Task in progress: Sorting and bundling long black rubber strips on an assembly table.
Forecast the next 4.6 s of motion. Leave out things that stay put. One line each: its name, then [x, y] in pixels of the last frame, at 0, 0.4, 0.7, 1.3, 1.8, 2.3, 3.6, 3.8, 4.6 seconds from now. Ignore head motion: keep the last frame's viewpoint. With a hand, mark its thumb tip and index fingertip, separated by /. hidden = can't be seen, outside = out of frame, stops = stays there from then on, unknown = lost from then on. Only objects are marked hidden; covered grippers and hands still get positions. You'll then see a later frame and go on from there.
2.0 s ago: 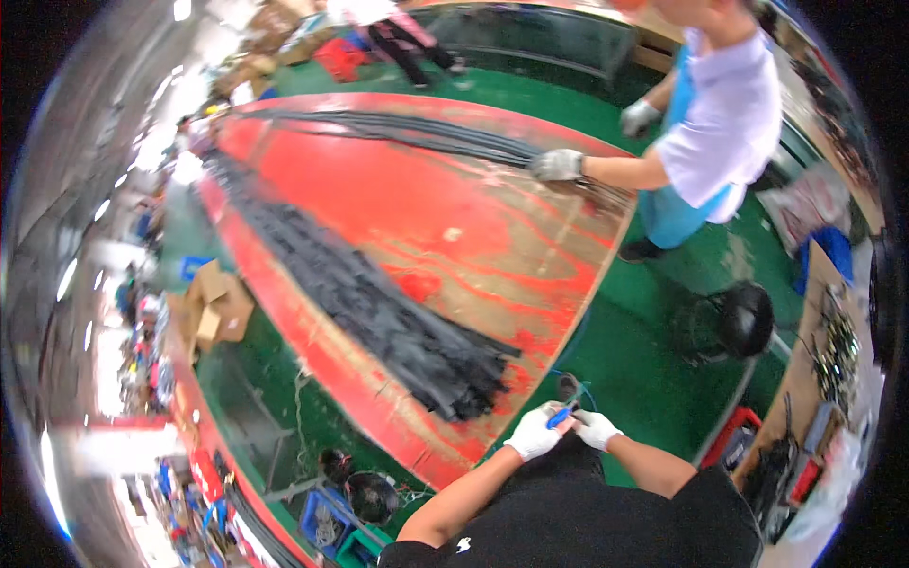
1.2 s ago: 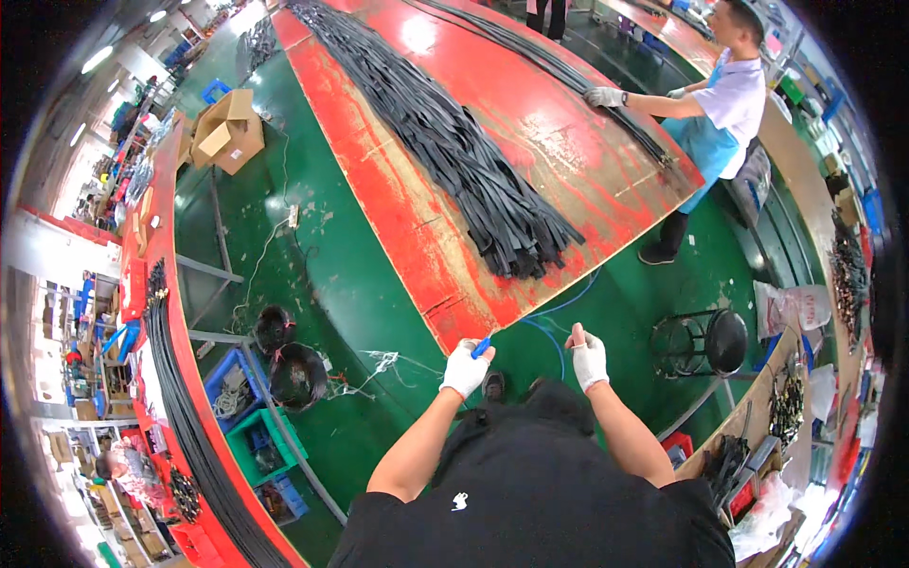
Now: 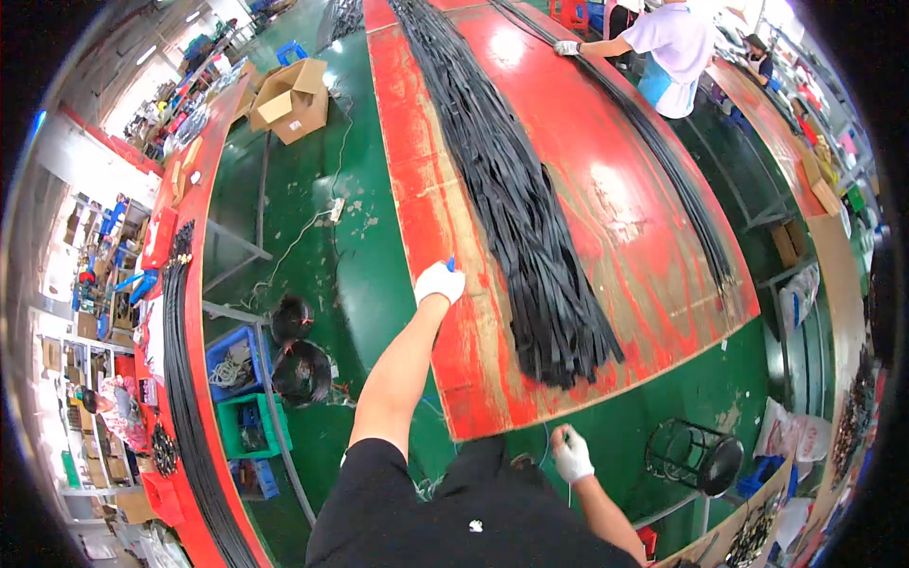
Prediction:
blue air blow gun with hose: [450, 266] [444, 187] [451, 181] [414, 198] [452, 257] [471, 323] [457, 408] [478, 397] [481, 379]
long black rubber strip: hidden hidden hidden [405, 123] [418, 152] [438, 183] [466, 306] [466, 306] [474, 307]
thin dark cord: hidden hidden hidden hidden hidden hidden [503, 391] [513, 397] [493, 412]
left hand: [455, 270]/[448, 274] [448, 189]/[442, 195] [453, 180]/[451, 187] [422, 205]/[412, 202] [462, 277]/[442, 255] [481, 343]/[459, 316] [456, 417]/[451, 396] [472, 406]/[473, 380] [477, 392]/[484, 364]
right hand: [555, 431]/[554, 440] [541, 436]/[542, 439] [541, 446]/[538, 446] [533, 427]/[534, 430] [530, 429]/[532, 432] [529, 428]/[532, 433] [492, 400]/[496, 384] [503, 400]/[507, 393] [497, 422]/[497, 414]

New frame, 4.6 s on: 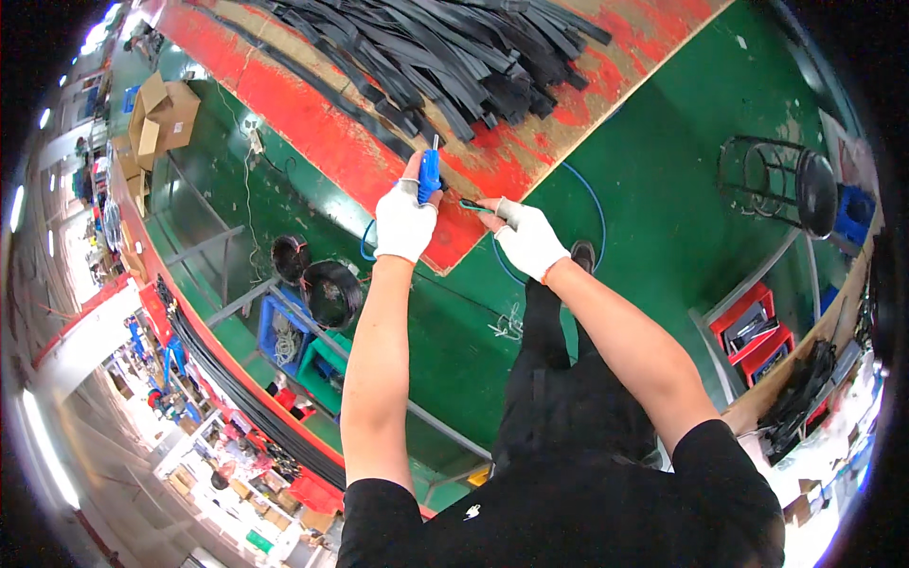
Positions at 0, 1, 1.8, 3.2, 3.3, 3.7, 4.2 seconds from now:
blue air blow gun with hose: [429, 173] [440, 168] [386, 182] [385, 183] [363, 189] [373, 176] [378, 181]
long black rubber strip: [334, 97] [340, 97] [303, 83] [308, 86] [305, 87] [309, 95] [317, 97]
thin dark cord: [473, 206] [473, 203] [429, 189] [429, 165] [431, 178] [435, 178] [447, 180]
left hand: [438, 193]/[418, 152] [438, 192]/[425, 145] [405, 193]/[366, 163] [411, 187]/[374, 166] [392, 182]/[379, 184] [408, 174]/[388, 167] [412, 183]/[395, 178]
right hand: [485, 217]/[484, 205] [485, 215]/[486, 207] [449, 207]/[442, 190] [420, 167]/[422, 174] [420, 170]/[424, 176] [422, 177]/[419, 174] [429, 183]/[425, 173]

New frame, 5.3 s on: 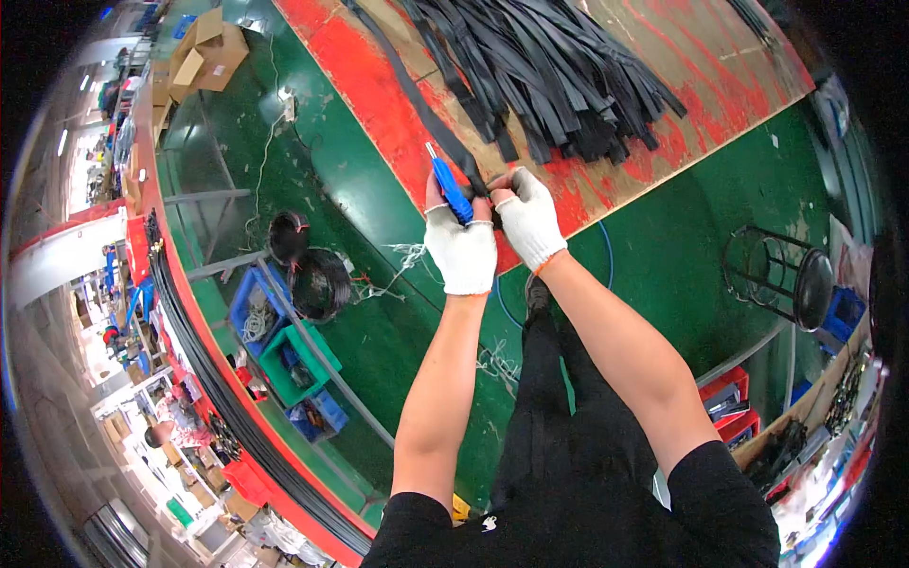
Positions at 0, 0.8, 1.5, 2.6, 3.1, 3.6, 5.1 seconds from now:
blue air blow gun with hose: [450, 190] [482, 192] [502, 216] [498, 262] [489, 249] [484, 238] [470, 231]
long black rubber strip: [408, 85] [364, 19] [341, 19] [373, 81] [370, 78] [375, 83] [367, 30]
thin dark cord: hidden hidden hidden [564, 328] hidden hidden [524, 295]
left hand: [478, 202]/[432, 171] [494, 207]/[458, 174] [510, 232]/[481, 194] [503, 280]/[479, 247] [500, 271]/[467, 239] [498, 266]/[473, 245] [483, 239]/[454, 199]
right hand: [496, 194]/[492, 191] [519, 213]/[517, 197] [526, 236]/[524, 208] [492, 199]/[493, 218] [488, 200]/[482, 207] [485, 197]/[480, 202] [607, 408]/[605, 408]

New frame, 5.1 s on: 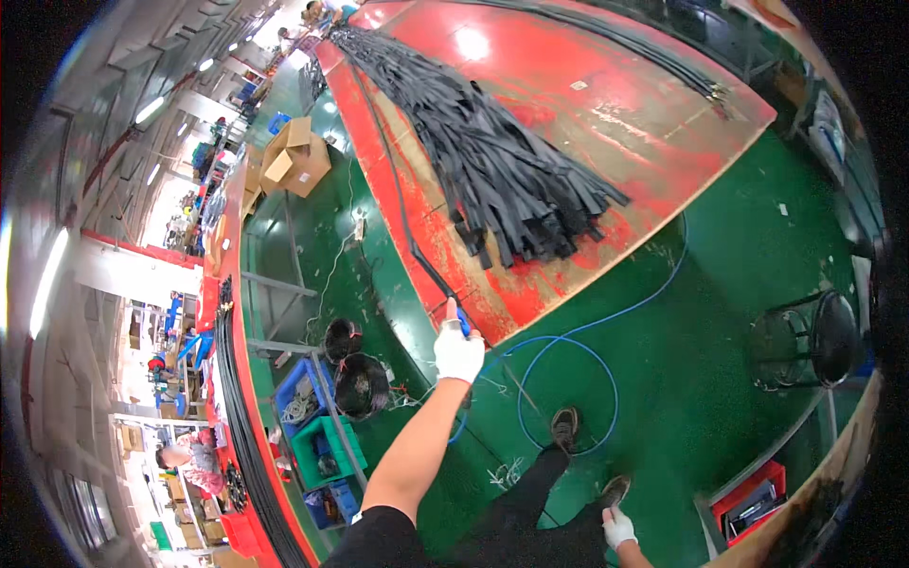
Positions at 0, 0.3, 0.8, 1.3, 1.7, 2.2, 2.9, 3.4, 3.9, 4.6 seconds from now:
blue air blow gun with hose: [463, 322] [487, 302] [494, 308] [487, 335] [496, 372] [524, 394] [535, 420] [552, 440] [563, 464] [561, 477]
long black rubber strip: [393, 168] [402, 157] [402, 161] [395, 186] [384, 218] [420, 231] [414, 247] [427, 270] [468, 303] [452, 313]
thin dark cord: [528, 398] [553, 410] [564, 432] [564, 453] [565, 473] [575, 479] [590, 504] [591, 511] [594, 514] [599, 526]
left hand: [474, 330]/[452, 296] [489, 313]/[471, 282] [496, 317]/[477, 287] [490, 344]/[469, 314] [500, 384]/[480, 353] [529, 406]/[512, 372] [542, 434]/[521, 398] [557, 452]/[537, 418] [569, 475]/[550, 445] [565, 486]/[548, 455]
right hand: [606, 507]/[606, 509] [604, 509]/[603, 508] [615, 548]/[609, 557] outside [612, 566]/outside [612, 546]/[602, 546] outside outside [618, 566]/[614, 560] outside

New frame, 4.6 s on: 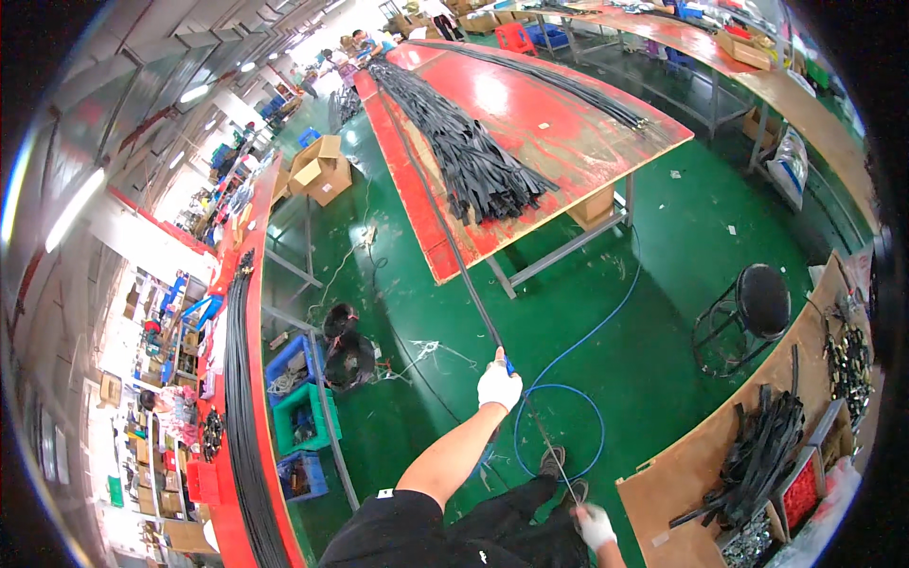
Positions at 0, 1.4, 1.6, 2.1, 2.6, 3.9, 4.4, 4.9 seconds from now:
blue air blow gun with hose: [508, 366] [555, 466] [556, 476] [564, 498] [563, 501] outside outside outside
long black rubber strip: [442, 227] [473, 282] [469, 293] [468, 303] [489, 315] [553, 448] [561, 515] [581, 546]
thin dark cord: [548, 443] [588, 517] [586, 505] [584, 511] [590, 546] outside outside outside
left hand: [511, 374]/[498, 347] [557, 473]/[543, 443] [559, 482]/[545, 451] [564, 507]/[558, 476] [565, 507]/[557, 475] outside outside outside
right hand: [576, 512]/[571, 515] outside [604, 528]/[603, 527] [603, 546]/[601, 545] outside outside outside outside

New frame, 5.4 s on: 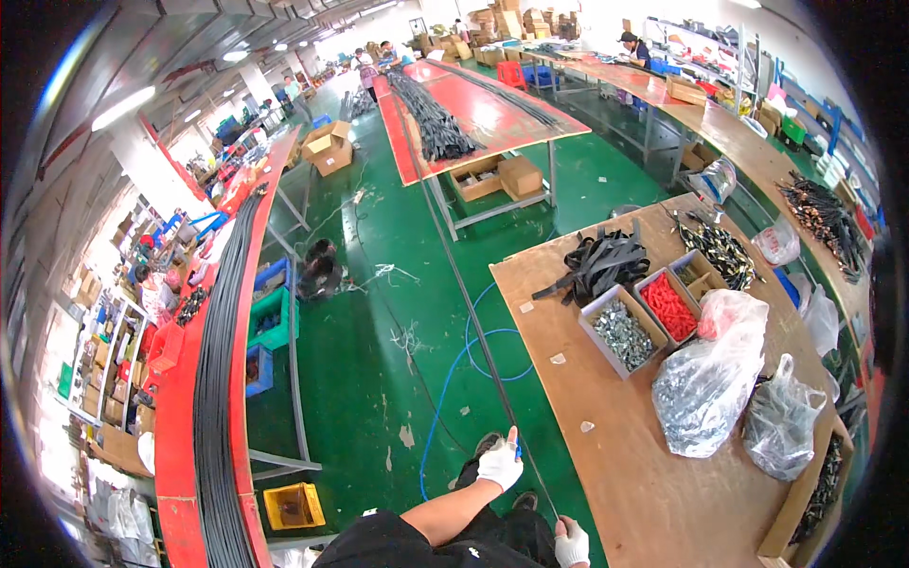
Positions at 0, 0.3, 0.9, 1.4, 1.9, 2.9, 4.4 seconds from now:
blue air blow gun with hose: [517, 450] [513, 446] [531, 491] [561, 521] [571, 519] outside [724, 555]
long black rubber strip: [456, 270] [453, 276] [463, 308] [479, 328] [496, 314] [504, 349] [603, 339]
thin dark cord: [541, 483] [533, 495] [554, 531] [573, 529] hidden hidden hidden
left hand: [514, 456]/[511, 425] [512, 453]/[503, 424] [530, 495]/[523, 466] [559, 529]/[555, 501] [572, 518]/[569, 492] outside/[605, 563] [721, 555]/[731, 543]
right hand: [558, 524]/[560, 519] [541, 528]/[547, 525] [573, 566]/[571, 564] [586, 545]/[592, 536] [571, 471]/[569, 476] [605, 547]/[603, 555] [736, 520]/[731, 530]

